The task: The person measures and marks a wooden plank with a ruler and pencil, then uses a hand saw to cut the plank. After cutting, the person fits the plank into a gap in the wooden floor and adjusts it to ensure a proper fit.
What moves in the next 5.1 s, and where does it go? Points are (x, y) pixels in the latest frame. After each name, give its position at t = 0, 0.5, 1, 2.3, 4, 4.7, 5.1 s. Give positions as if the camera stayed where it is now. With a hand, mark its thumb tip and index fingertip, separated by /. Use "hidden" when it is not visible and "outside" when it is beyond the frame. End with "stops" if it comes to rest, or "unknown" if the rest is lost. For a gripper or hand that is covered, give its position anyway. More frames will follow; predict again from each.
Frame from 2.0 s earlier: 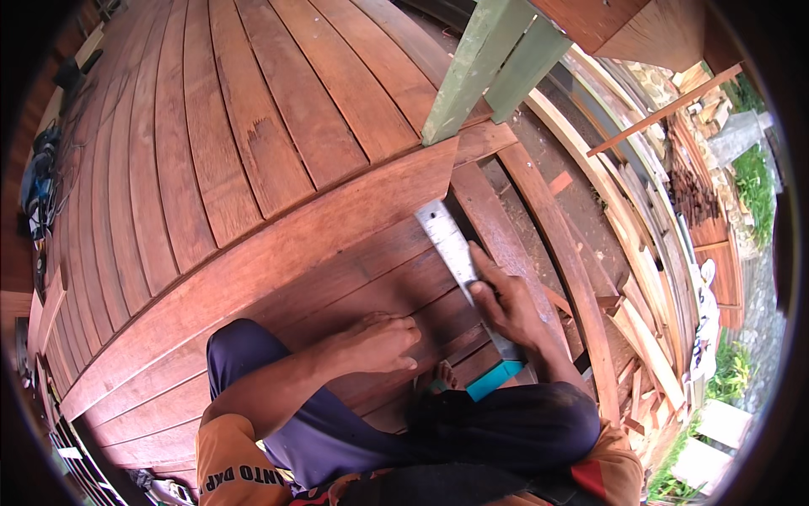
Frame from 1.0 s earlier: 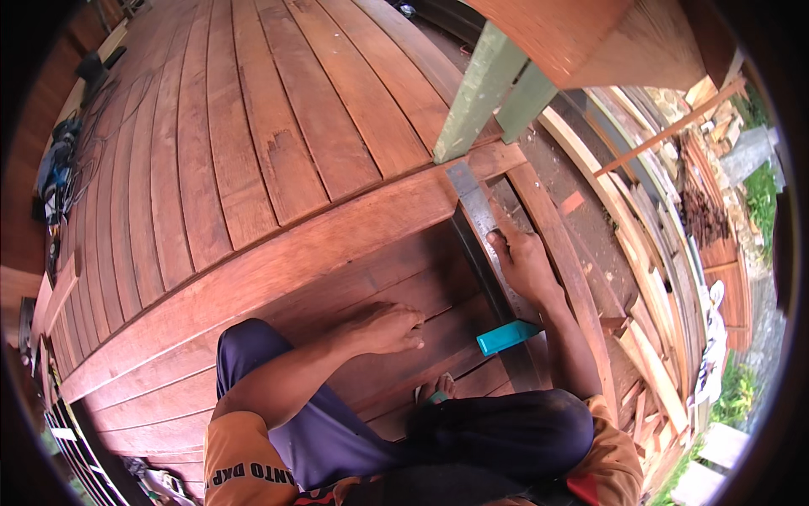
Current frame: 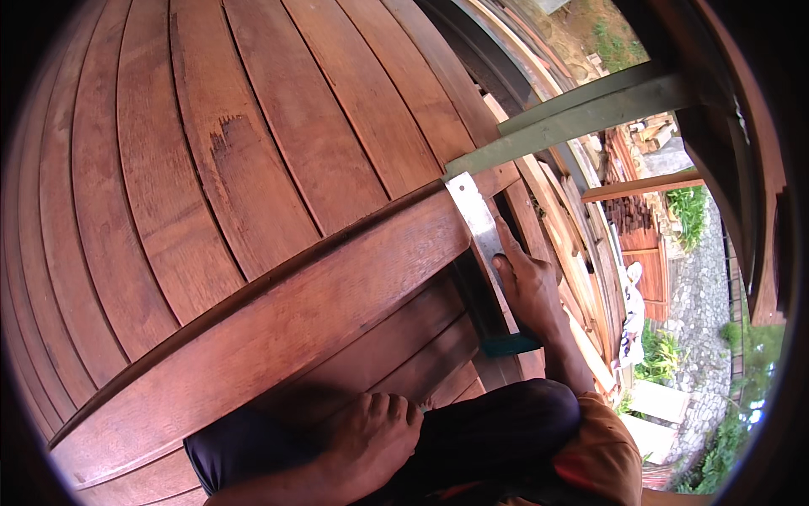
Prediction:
steel try square with teal handle: (494, 262) (494, 254) (494, 255) (500, 252) (513, 279) (510, 331) (488, 345)
long reddish plank with mitred end: (272, 333) (272, 333) (272, 333) (272, 333) (272, 333) (258, 411) (310, 489)
left hand: (407, 448)/(409, 407) (408, 449)/(408, 407) (407, 450)/(406, 408) (402, 435)/(403, 408) (418, 341)/(413, 287) (365, 346)/(372, 302) (425, 424)/(400, 371)
right hand: (502, 263)/(502, 223) (500, 260)/(504, 216) (500, 260)/(503, 217) (505, 256)/(505, 213) (514, 276)/(524, 237) (527, 308)/(519, 296) (516, 328)/(502, 322)

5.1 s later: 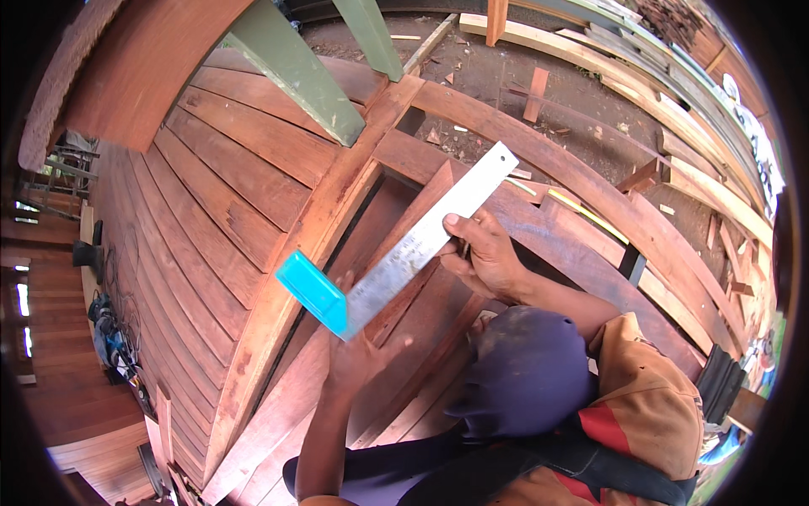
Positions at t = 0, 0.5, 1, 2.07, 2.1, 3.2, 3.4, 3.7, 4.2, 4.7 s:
steel try square with teal handle: (423, 243) (575, 181) (462, 127) (385, 341) (380, 339) (414, 380) (414, 373) (409, 376) stops
long reddish plank with mitred end: (303, 386) (294, 389) (281, 430) (299, 471) (297, 468) (312, 443) stops
short green pencil: hidden hidden hidden hidden hidden hidden (357, 311) (364, 326) (368, 332) (367, 325)
left hand: (416, 338)/(380, 293) (400, 296)/(358, 264) (391, 318)/(367, 287) (389, 400)/(347, 374) (385, 409)/(343, 386) (415, 380)/(430, 377) (414, 374)/(432, 370) (415, 374)/(432, 367) (409, 381)/(431, 372) (412, 384)/(436, 375)
right hand: (448, 214)/(439, 215) (541, 133)/(547, 107) (462, 127)/(461, 123) (375, 339)/(378, 331) (373, 343)/(374, 338) (374, 330)/(387, 325) (354, 331)/(350, 327) (364, 342)/(360, 340) (368, 345)/(365, 343) (367, 338)/(363, 344)

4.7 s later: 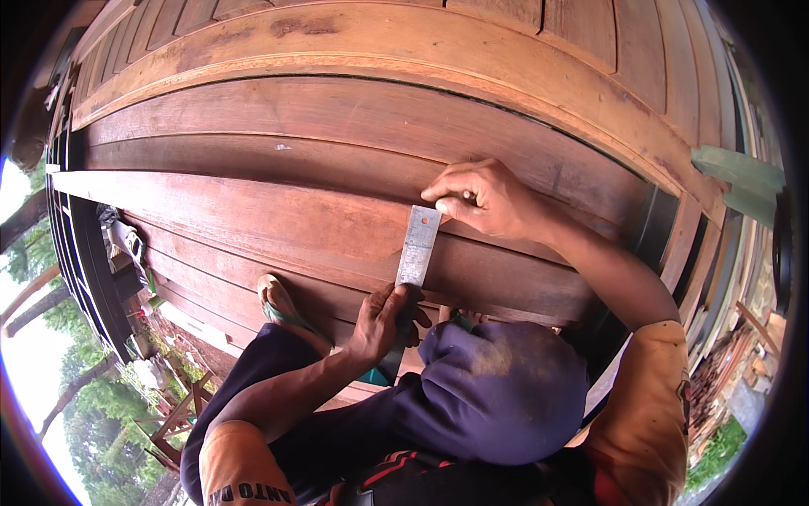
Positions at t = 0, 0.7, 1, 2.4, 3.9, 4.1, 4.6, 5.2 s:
steel try square with teal handle: (408, 283) (411, 280) (412, 279) (415, 282) (429, 286) stops
short green pencil: (463, 196) (432, 196) (428, 198) (433, 188) (463, 178) (458, 189) (451, 198) (446, 205)
left hand: (401, 283)/(420, 296) (407, 281)/(427, 295) (409, 280)/(427, 295) (414, 285)/(430, 294) (422, 289)/(440, 300) stops
right hand: (444, 204)/(429, 198) (425, 209)/(426, 200) (425, 209)/(421, 201) (428, 195)/(427, 193) (459, 187)/(458, 183) (453, 200)/(456, 194) (444, 208)/(447, 196) (440, 215)/(439, 205)

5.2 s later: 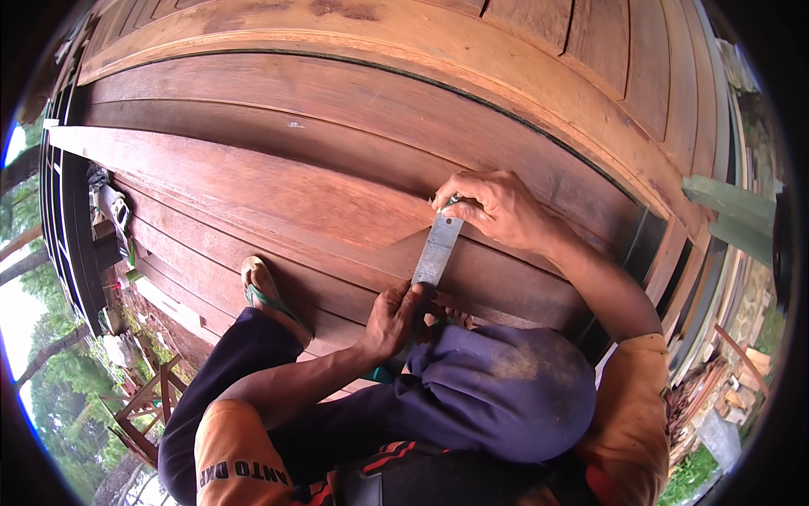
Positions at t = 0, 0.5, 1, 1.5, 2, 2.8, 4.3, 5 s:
steel try square with teal handle: (425, 282) (425, 282) (423, 283) (339, 215) (418, 229) (419, 227) (419, 230) (423, 224)
left hand: (420, 282)/(436, 296) (420, 282)/(433, 296) (419, 282)/(434, 296) (338, 208)/(334, 187) (414, 285)/(411, 267) (401, 240)/(407, 219) stops
right hand: (444, 212)/(444, 202) (445, 213)/(441, 204) (445, 213)/(442, 202) (433, 302)/(439, 251) (499, 263)/(493, 250) (487, 269)/(495, 232) (512, 254)/(512, 224) (432, 204)/(425, 198)

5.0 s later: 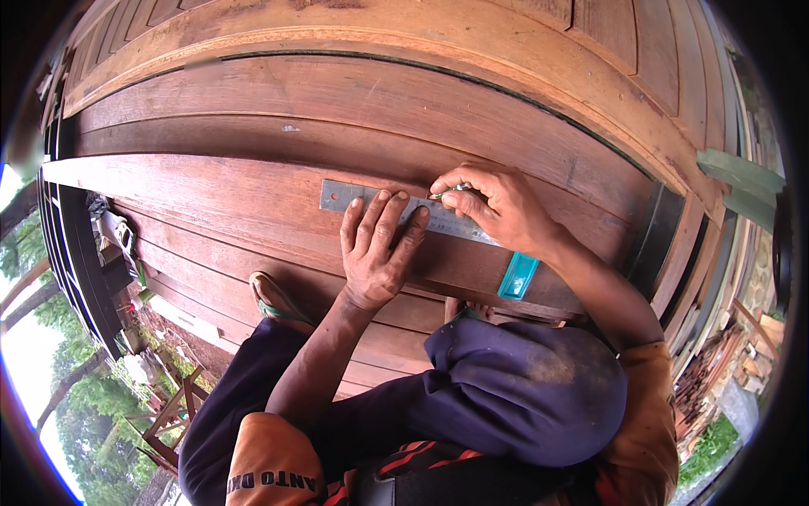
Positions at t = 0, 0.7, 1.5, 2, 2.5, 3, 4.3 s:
steel try square with teal handle: (436, 218) (439, 220) hidden outside outside stops
hand saw with black and tan handle: (116, 229) (116, 229) (116, 229) (116, 229) (116, 229) (99, 225) hidden
left hand: (413, 238)/(422, 210) (412, 241)/(424, 207) (363, 412)/(376, 381) (228, 443)/(191, 381) (147, 215)/(132, 228) (118, 237)/(113, 236) unknown
right hand: (446, 198)/(437, 192) (495, 210)/(500, 203) outside (646, 12)/(665, 11) (681, 154)/(696, 143) (644, 175)/(651, 154) unknown

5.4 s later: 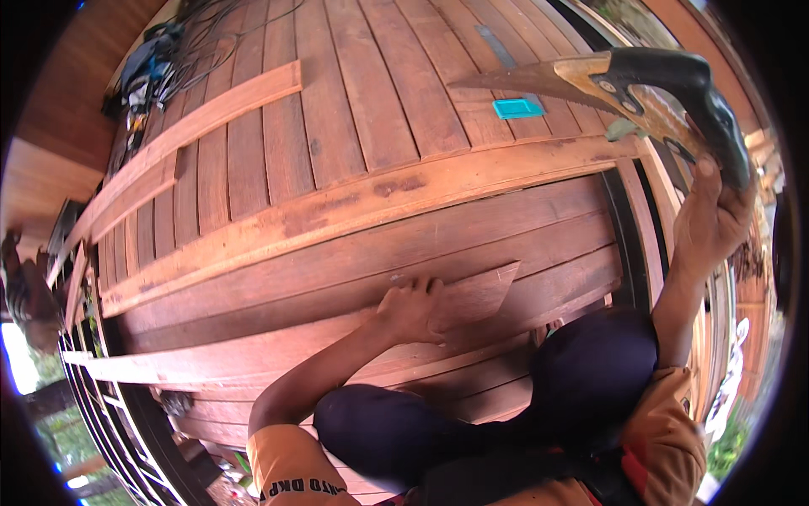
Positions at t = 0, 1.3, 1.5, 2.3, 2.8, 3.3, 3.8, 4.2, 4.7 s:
long reddish plank with mitred end: (291, 348) (224, 282) (227, 273) (236, 261) (233, 251) (218, 271) (220, 272) stops
hand saw with black and tan handle: (588, 80) (570, 282) (610, 284) (677, 294) (577, 319) (550, 324) (531, 334) (525, 335) (519, 300)
left hand: (442, 344)/(430, 285) (394, 273)/(373, 199) (371, 242)/(349, 184) (443, 197)/(426, 153) (414, 193)/(397, 162) (417, 187)/(397, 168) (417, 164)/(399, 164) (425, 158)/(403, 167) (428, 160)/(407, 168)
right hand: (706, 159)/(721, 139) (615, 390)/(601, 357) (610, 413)/(609, 376) (609, 455)/(652, 389) (550, 419)/(588, 366) (536, 423)/(571, 371) (520, 428)/(557, 379) (517, 426)/(553, 377) (525, 394)/(550, 343)

